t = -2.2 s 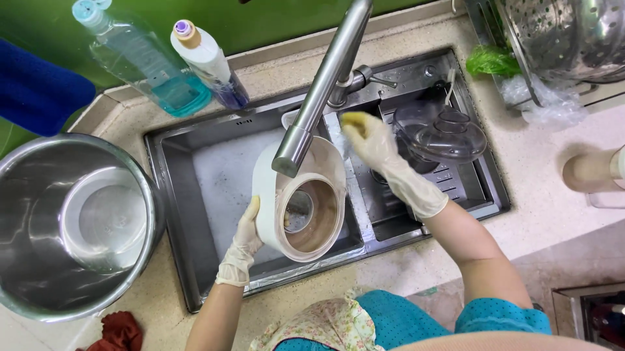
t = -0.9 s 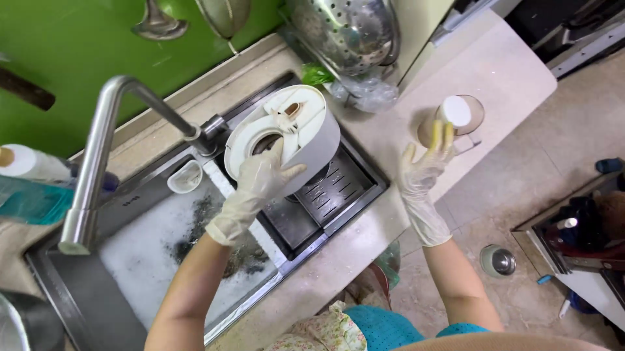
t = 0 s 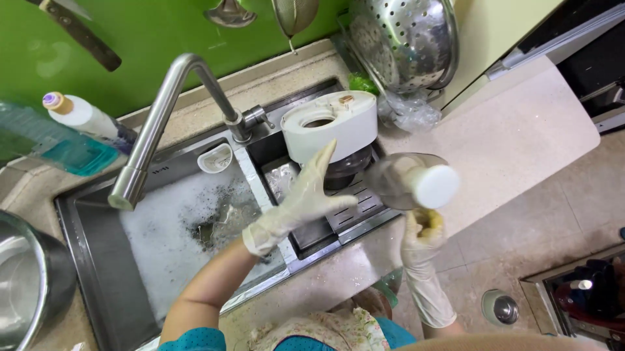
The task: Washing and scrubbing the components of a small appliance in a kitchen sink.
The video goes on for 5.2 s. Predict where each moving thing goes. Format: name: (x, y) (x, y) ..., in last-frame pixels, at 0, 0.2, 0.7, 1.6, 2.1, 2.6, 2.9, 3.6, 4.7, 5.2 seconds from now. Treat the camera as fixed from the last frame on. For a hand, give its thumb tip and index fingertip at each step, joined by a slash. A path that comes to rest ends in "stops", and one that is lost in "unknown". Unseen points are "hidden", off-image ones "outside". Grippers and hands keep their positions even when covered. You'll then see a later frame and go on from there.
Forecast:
white cylindrical food pusher: (426, 183) (329, 207) (188, 237) (197, 208) (172, 233) (185, 229) (202, 207) (195, 204) (211, 209) (206, 211)
smoky transparent plastic cup: (406, 181) (318, 205) (217, 231) (229, 247) (169, 273) stops
steel wool scrubber: hidden hidden hidden hidden hidden (223, 225) (179, 219) (206, 199) (191, 202) (186, 207)
left hand: (356, 204)/(331, 139) (321, 251)/(294, 186) (151, 249)/(159, 226) (159, 194)/(183, 191) (133, 220)/(164, 213) (147, 216)/(177, 209) (170, 205)/(196, 197) (153, 199)/(180, 185) (174, 199)/(190, 192) (172, 202)/(189, 192)
right hand: (410, 211)/(420, 208) (331, 230)/(339, 222) (224, 246)/(229, 233) (221, 223)/(218, 199) (240, 267)/(247, 237) (232, 230)/(214, 214) (178, 222)/(182, 196) (205, 206)/(214, 193) (196, 202)/(205, 180) (183, 213)/(185, 192)

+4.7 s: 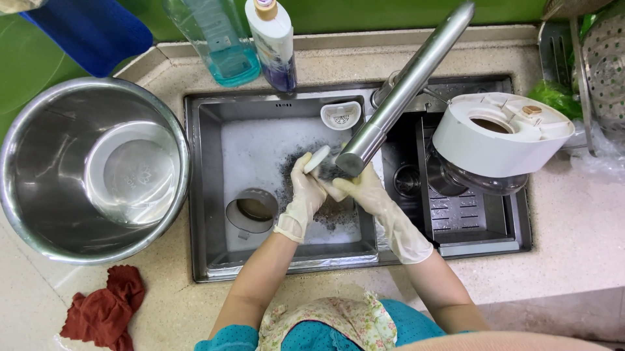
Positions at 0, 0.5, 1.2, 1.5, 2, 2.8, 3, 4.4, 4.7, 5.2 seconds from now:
white cylindrical food pusher: (326, 174) (322, 174) (319, 174) (326, 166) (325, 161) (328, 182) (326, 179) (316, 173) (327, 181) (319, 167)
right hand: (341, 172)/(351, 150) (328, 181)/(334, 158) (325, 170)/(331, 163) (326, 168)/(333, 158) (329, 167)/(332, 165) (337, 162)/(336, 163) (335, 164)/(335, 163) (318, 183)/(326, 169) (332, 166)/(329, 165) (323, 176)/(324, 172)

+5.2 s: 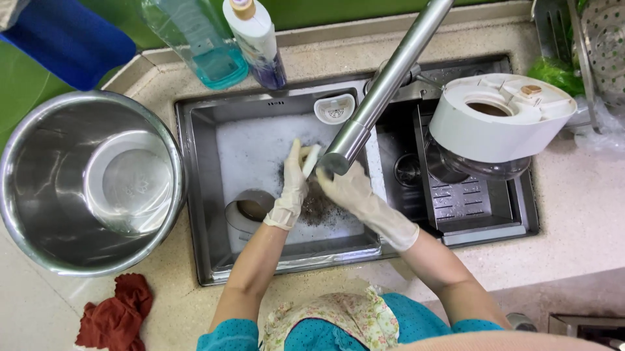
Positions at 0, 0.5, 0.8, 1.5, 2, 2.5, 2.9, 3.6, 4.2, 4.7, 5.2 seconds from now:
white cylindrical food pusher: (315, 163) (313, 165) (310, 156) (326, 177) (322, 174) (319, 163) (335, 171) (325, 160) (465, 205) (471, 189) (471, 189)
smoky transparent plastic cup: (249, 212) (249, 212) (249, 212) (249, 212) (249, 212) (249, 212) (249, 212) (249, 212) (249, 212) (249, 212) (287, 193)
steel wool scrubber: hidden hidden (323, 173) (328, 172) (330, 172) (331, 172) (342, 178) (359, 186) (340, 227) (343, 207) (319, 171)
left hand: (295, 142)/(319, 148) (267, 144)/(302, 144) (295, 145)/(297, 143) (302, 151)/(307, 155) (293, 151)/(306, 149) (298, 133)/(323, 139) (334, 163)/(324, 141) (329, 153)/(309, 141) (475, 212)/(457, 179) (306, 192)/(278, 167) (272, 196)/(268, 202)
right hand: (319, 172)/(320, 167) (337, 167)/(340, 155) (317, 180)/(321, 161) (325, 164)/(328, 160) (332, 159)/(329, 159) (332, 161)/(336, 150) (351, 148)/(358, 139) (349, 180)/(359, 170) (340, 232)/(342, 212) (336, 211)/(335, 194) (313, 174)/(331, 161)

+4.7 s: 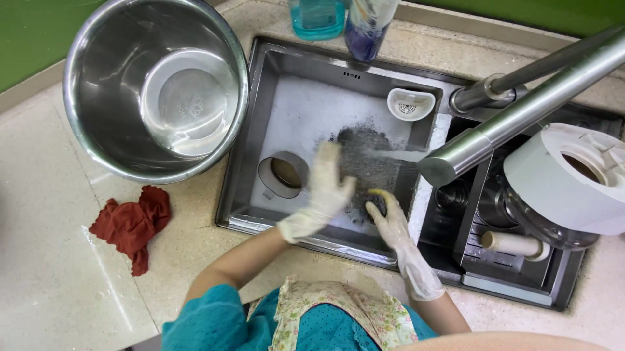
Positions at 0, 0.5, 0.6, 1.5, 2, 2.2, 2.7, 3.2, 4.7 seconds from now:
smoky transparent plastic cup: (283, 175) (325, 169) (362, 169) (367, 159) (366, 174) (367, 170) (379, 169) (380, 149) (382, 152)
steel wool scrubber: (376, 206) (368, 161) (383, 165) hidden hidden hidden hidden hidden hidden
left hand: (350, 177)/(334, 143) (309, 167)/(303, 170) (342, 161)/(338, 161) (344, 128)/(369, 146) (342, 148)/(355, 151) (347, 152)/(346, 155) (371, 161)/(369, 154) (365, 157)/(366, 142) (370, 149)/(355, 144)
right hand: (368, 207)/(373, 190) (362, 162)/(383, 156) (374, 162)/(384, 150) (388, 165)/(407, 142) (373, 155)/(377, 147) (364, 151)/(372, 139) (353, 163)/(350, 156) (371, 168)/(386, 149) (362, 148)/(357, 135)

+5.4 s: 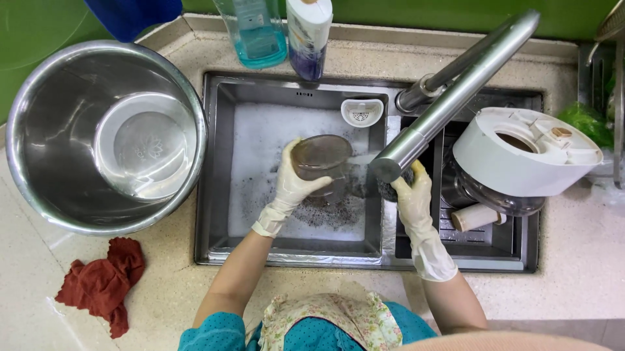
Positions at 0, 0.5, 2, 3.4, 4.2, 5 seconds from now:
smoky transparent plastic cup: (321, 163) (344, 170) (349, 175) (328, 161) (340, 175) (339, 165)
steel wool scrubber: (393, 187) hidden (358, 145) hidden hidden hidden
left hand: (330, 180)/(300, 139) (348, 191)/(329, 146) (349, 189)/(340, 151) (328, 156)/(310, 145) (321, 163)/(337, 165) (318, 156)/(332, 156)
right hand: (380, 176)/(383, 165) (332, 179)/(338, 158) (355, 145)/(355, 136) (388, 145)/(388, 143) (333, 179)/(329, 169) (334, 176)/(329, 173)

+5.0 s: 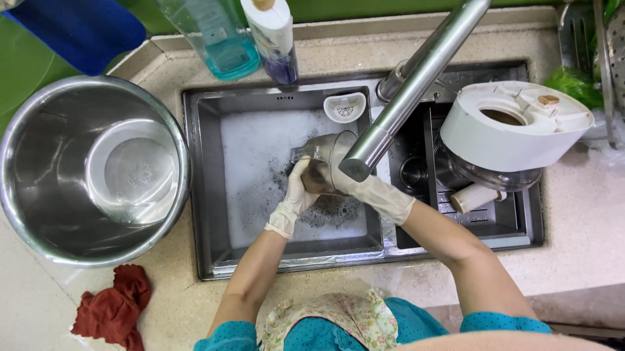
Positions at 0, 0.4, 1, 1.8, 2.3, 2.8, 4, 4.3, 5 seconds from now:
smoky transparent plastic cup: (327, 164) (330, 171) (306, 168) (305, 171) (317, 164) (316, 183) (331, 182) (333, 180) (323, 176)
steel wool scrubber: hidden hidden (320, 178) (333, 162) (343, 150) (314, 178) (321, 185) (323, 186) (318, 194)
thin metal faucet lever: (447, 87) (447, 87) (447, 87) (441, 84) (433, 94) stops
left hand: (305, 158)/(320, 155) (308, 163)/(324, 161) (283, 164)/(297, 157) (274, 158)/(300, 153) (290, 154)/(310, 149) (298, 177)/(308, 156) (319, 181)/(318, 149) (324, 173)/(323, 142) (308, 157)/(316, 155)
right hand: (324, 175)/(319, 172) (328, 168)/(330, 162) (312, 187)/(313, 173) (380, 116)/(400, 89) (339, 159)/(351, 143) (299, 188)/(304, 181) (321, 179)/(308, 178) (309, 193)/(306, 175) (320, 203)/(306, 175)

